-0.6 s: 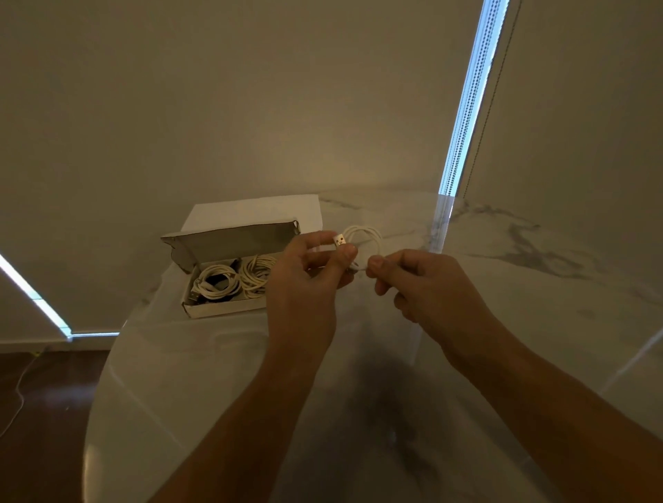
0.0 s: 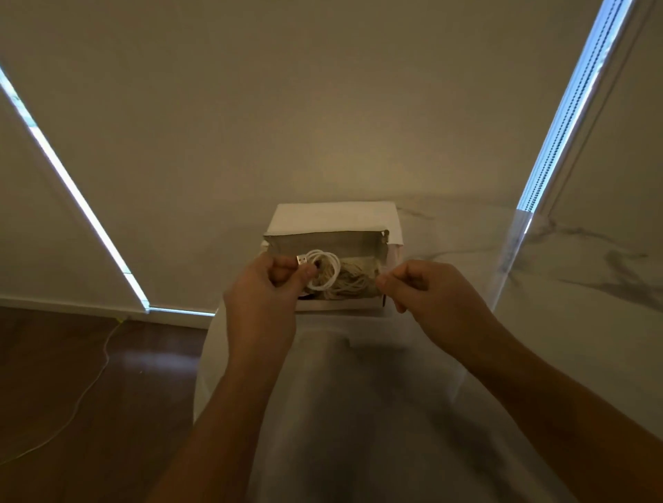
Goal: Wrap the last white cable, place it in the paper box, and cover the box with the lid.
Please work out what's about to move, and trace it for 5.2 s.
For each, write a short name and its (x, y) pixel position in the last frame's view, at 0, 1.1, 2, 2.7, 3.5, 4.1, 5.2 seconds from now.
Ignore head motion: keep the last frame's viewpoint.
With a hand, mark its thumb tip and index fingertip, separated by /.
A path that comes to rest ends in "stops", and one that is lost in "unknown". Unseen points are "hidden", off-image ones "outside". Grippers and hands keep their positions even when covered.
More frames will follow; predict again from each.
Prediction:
coiled white USB cable: (321, 271) (309, 278) (306, 276) (306, 276) hidden hidden hidden
hinged paper box lid: (327, 244) (327, 244) (327, 244) (328, 242) (330, 275) stops
left hand: (313, 264)/(305, 264) (301, 265)/(293, 272) (260, 251)/(267, 261) (265, 220)/(280, 252) (292, 275)/(281, 271) (298, 308)/(281, 287) (302, 302)/(282, 286)
right hand: (381, 272)/(386, 296) (380, 254)/(378, 281) (398, 211)/(403, 243) (383, 210)/(382, 235) (373, 273)/(379, 267) (368, 295)/(380, 279) (347, 299)/(372, 279)

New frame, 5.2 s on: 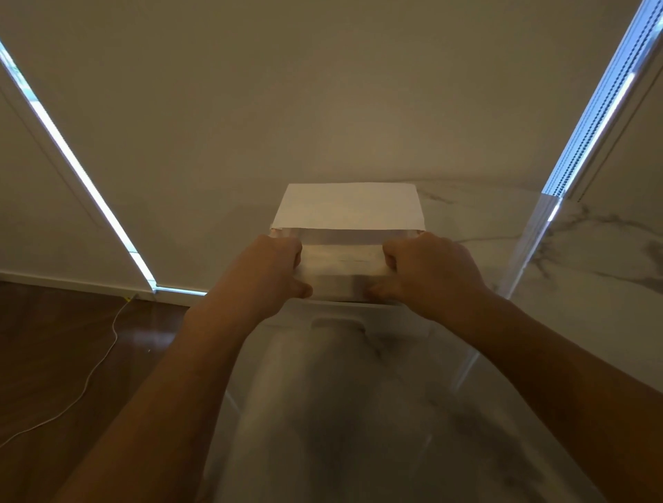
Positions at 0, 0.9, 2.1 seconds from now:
left hand: (313, 291)/(292, 273) (312, 294)/(293, 272) (299, 263)/(299, 247)
right hand: (362, 289)/(391, 268) (365, 286)/(383, 261) (385, 247)/(392, 256)

